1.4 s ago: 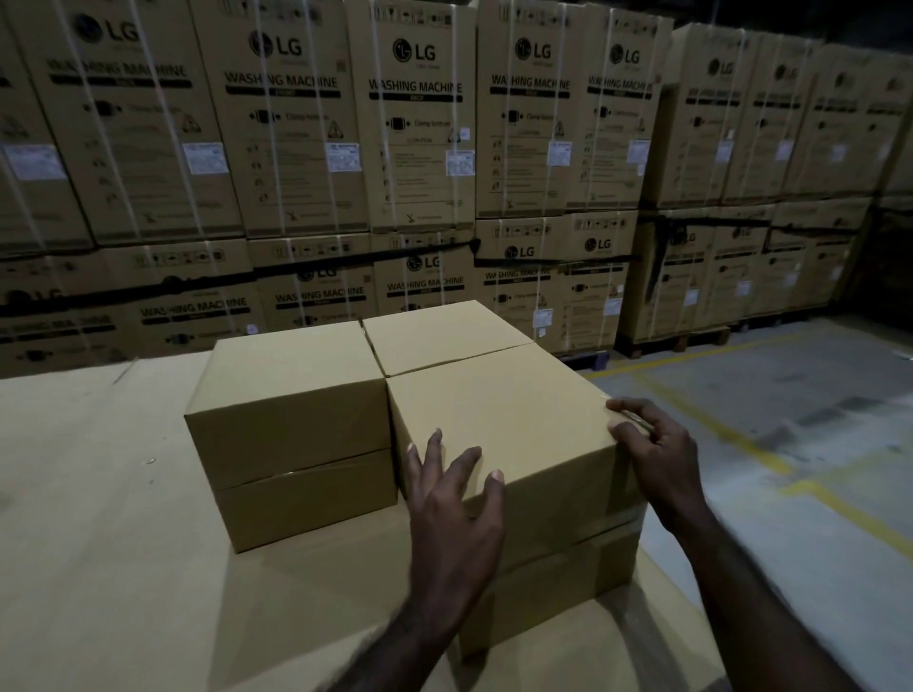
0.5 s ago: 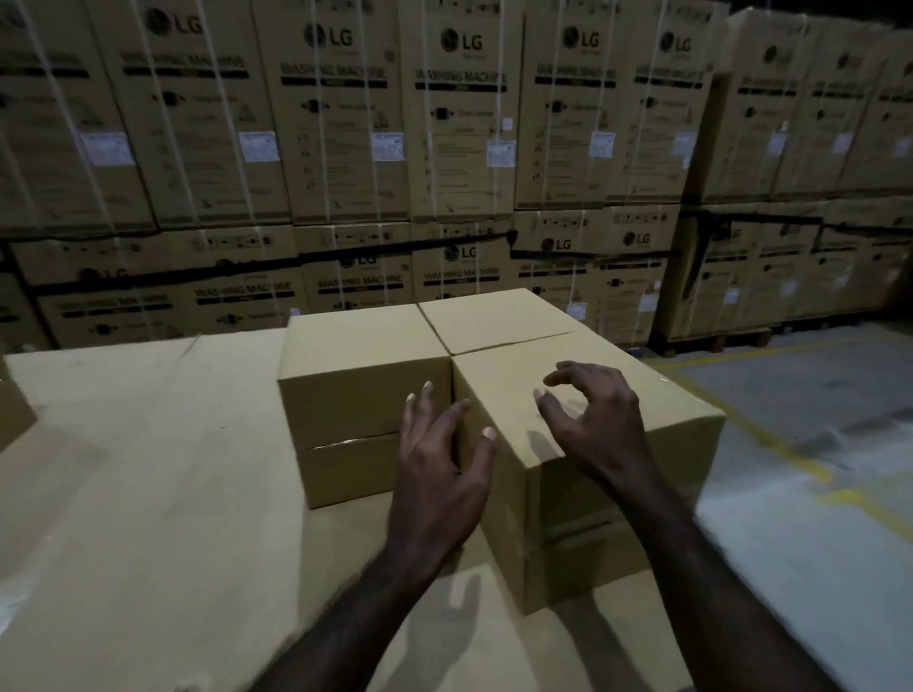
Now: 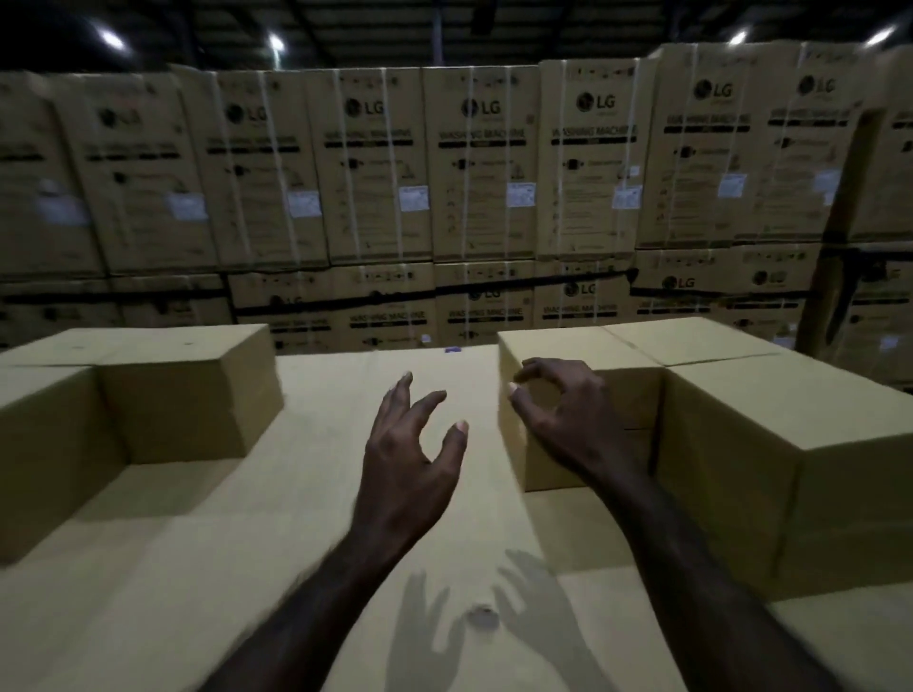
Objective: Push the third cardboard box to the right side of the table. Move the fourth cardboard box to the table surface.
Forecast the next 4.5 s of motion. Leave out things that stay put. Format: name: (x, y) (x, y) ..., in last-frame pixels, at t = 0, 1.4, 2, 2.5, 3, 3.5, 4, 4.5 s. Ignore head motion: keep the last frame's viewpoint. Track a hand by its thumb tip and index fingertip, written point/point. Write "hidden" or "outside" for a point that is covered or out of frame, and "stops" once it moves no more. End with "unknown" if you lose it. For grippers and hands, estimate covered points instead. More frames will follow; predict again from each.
cardboard box with side tape: (193, 388) (193, 388) (185, 381) (204, 378) (205, 370) (251, 353) (345, 449) (346, 476)
left hand: (461, 423)/(446, 388) (132, 364)/(126, 349) (150, 342)/(145, 338) (162, 333)/(155, 327) (160, 312)/(156, 304) (180, 299)/(178, 288) (278, 388)/(272, 376) (281, 441)/(276, 423)
right hand: (513, 388)/(518, 375) (172, 363)/(186, 361) (184, 342)/(209, 345) (219, 347)/(240, 339) (240, 334)/(258, 332) (281, 299)/(305, 293) (376, 382)/(404, 377) (381, 428)/(409, 417)

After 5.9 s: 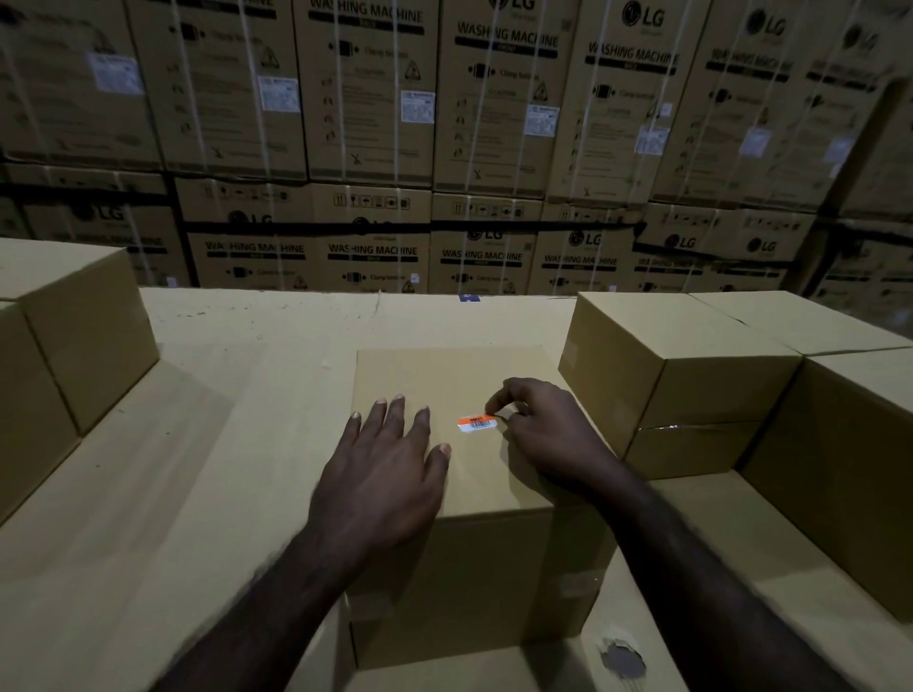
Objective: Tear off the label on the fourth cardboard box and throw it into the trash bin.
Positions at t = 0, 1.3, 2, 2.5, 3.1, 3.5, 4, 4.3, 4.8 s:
right hand: (513, 414)/(486, 409) (453, 425)/(462, 389) (452, 428)/(458, 388) (459, 415)/(460, 388) (503, 423)/(485, 363) (503, 419)/(500, 360) (506, 424)/(506, 355) (500, 424)/(504, 354) (506, 396)/(480, 379)

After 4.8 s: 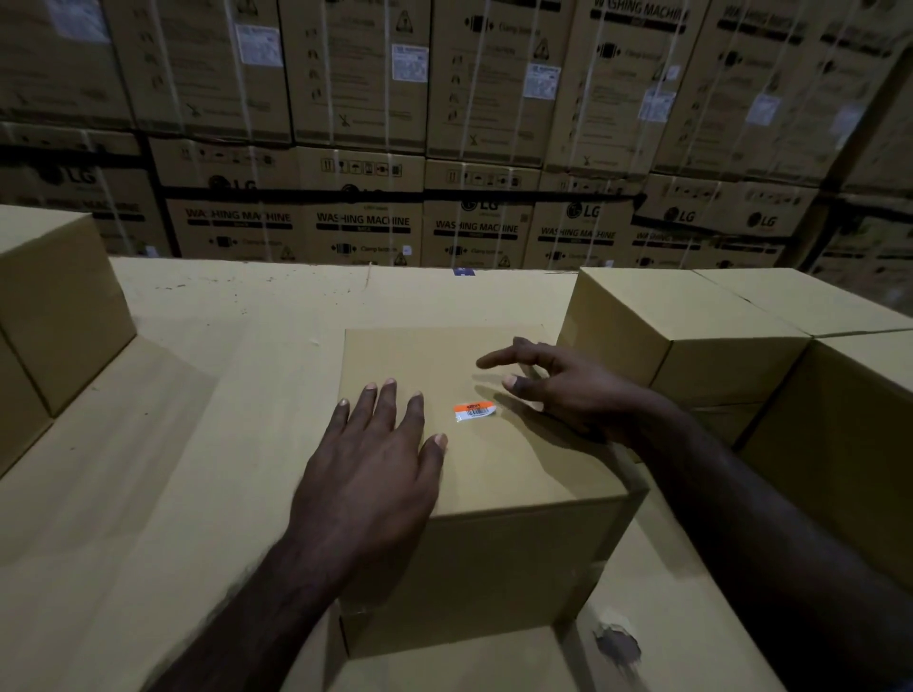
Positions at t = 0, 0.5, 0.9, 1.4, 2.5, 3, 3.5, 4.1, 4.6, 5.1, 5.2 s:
small orange and white label: (475, 411) (472, 411) (469, 410) (475, 392) (466, 367) (506, 320) (520, 338) (526, 333) (496, 355) (515, 366) (534, 377)
left hand: (440, 429)/(421, 378) (439, 429)/(420, 378) (440, 427)/(421, 378) (441, 428)/(422, 377) (441, 426)/(422, 374) (441, 426)/(422, 374) (440, 426)/(421, 374) (441, 427)/(422, 375) (446, 431)/(424, 379) (459, 437)/(426, 389) (474, 438)/(446, 384)
right hand: (505, 381)/(478, 362) (486, 408)/(470, 389) (479, 405)/(472, 396) (483, 378)/(475, 373) (491, 384)/(474, 353) (474, 376)/(503, 317) (478, 390)/(515, 331) (482, 386)/(517, 330) (495, 390)/(498, 344) (531, 381)/(531, 360) (559, 385)/(552, 363)

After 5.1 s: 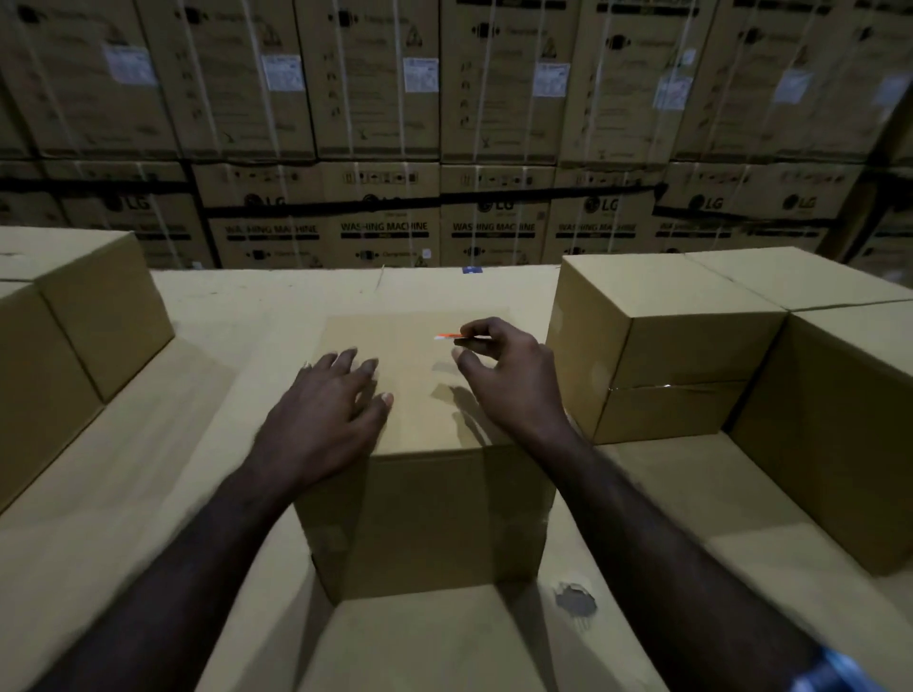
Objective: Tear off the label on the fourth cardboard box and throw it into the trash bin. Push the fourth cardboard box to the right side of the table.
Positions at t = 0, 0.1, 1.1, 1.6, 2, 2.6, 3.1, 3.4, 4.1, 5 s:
small orange and white label: (448, 337) (461, 343) outside outside outside outside outside outside hidden hidden
left hand: (392, 394)/(377, 360) (403, 395)/(390, 354) outside outside outside outside outside outside outside outside
right hand: (459, 348)/(462, 331) (478, 349)/(476, 331) outside outside outside outside outside outside outside outside

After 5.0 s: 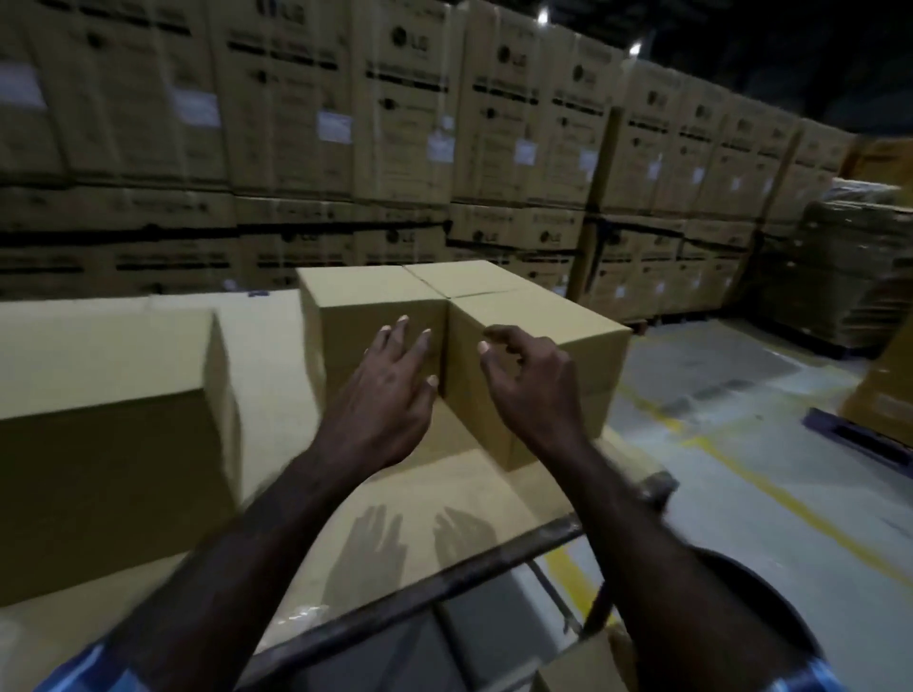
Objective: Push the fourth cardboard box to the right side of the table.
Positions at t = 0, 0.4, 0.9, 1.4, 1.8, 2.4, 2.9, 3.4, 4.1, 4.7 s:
cardboard box with side tape: (107, 442) (107, 442) (107, 442) (114, 429) (150, 381) (343, 385) (421, 391) (431, 386) (436, 378) (440, 375)
left hand: (435, 374)/(427, 319) (127, 333)/(124, 278) (3, 381)/(5, 360) (3, 369)/outside (57, 311)/(36, 280) (313, 318)/(282, 287) (406, 348)/(364, 325) (406, 350)/(377, 331) (409, 345)/(381, 328) (411, 342)/(381, 327)
right hand: (484, 347)/(486, 332) (185, 306)/(196, 288) (125, 363)/(157, 352) (144, 355)/(181, 338) (201, 305)/(235, 288) (408, 313)/(417, 306) (468, 335)/(472, 333) (483, 342)/(485, 353) (486, 336)/(486, 349) (488, 333)/(489, 350)

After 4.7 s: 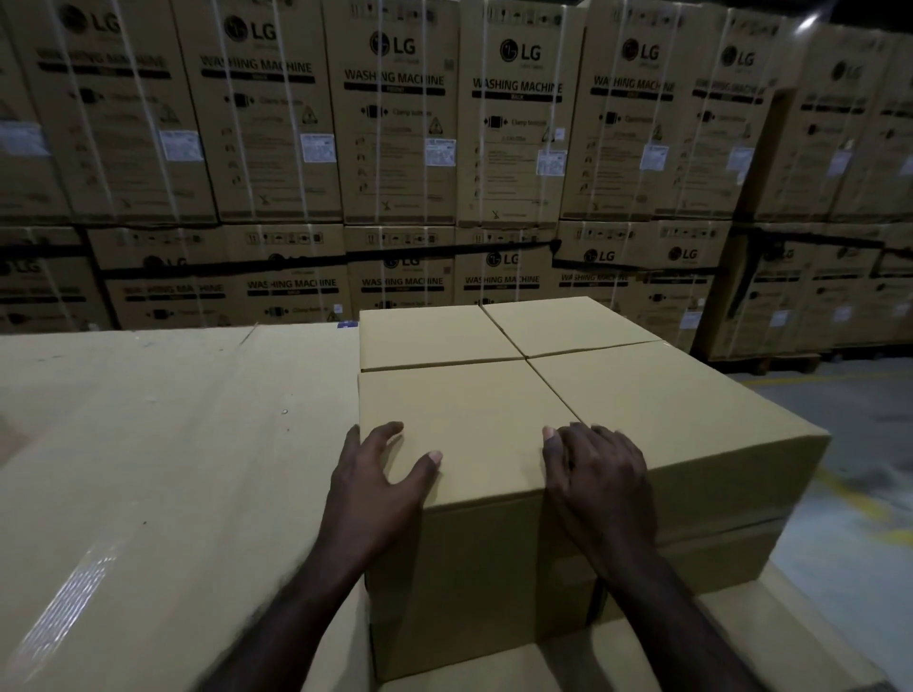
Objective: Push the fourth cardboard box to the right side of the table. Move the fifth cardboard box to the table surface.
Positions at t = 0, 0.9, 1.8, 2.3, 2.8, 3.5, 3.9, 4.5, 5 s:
cardboard box with side tape: (474, 502) (539, 472) stops
cardboard box with taped seam: outside outside outside outside outside outside outside outside (44, 440)
left hand: (434, 449)/(401, 415) outside outside outside outside outside outside outside outside
right hand: (556, 435)/(560, 455) outside/(3, 472) outside outside outside outside outside outside outside

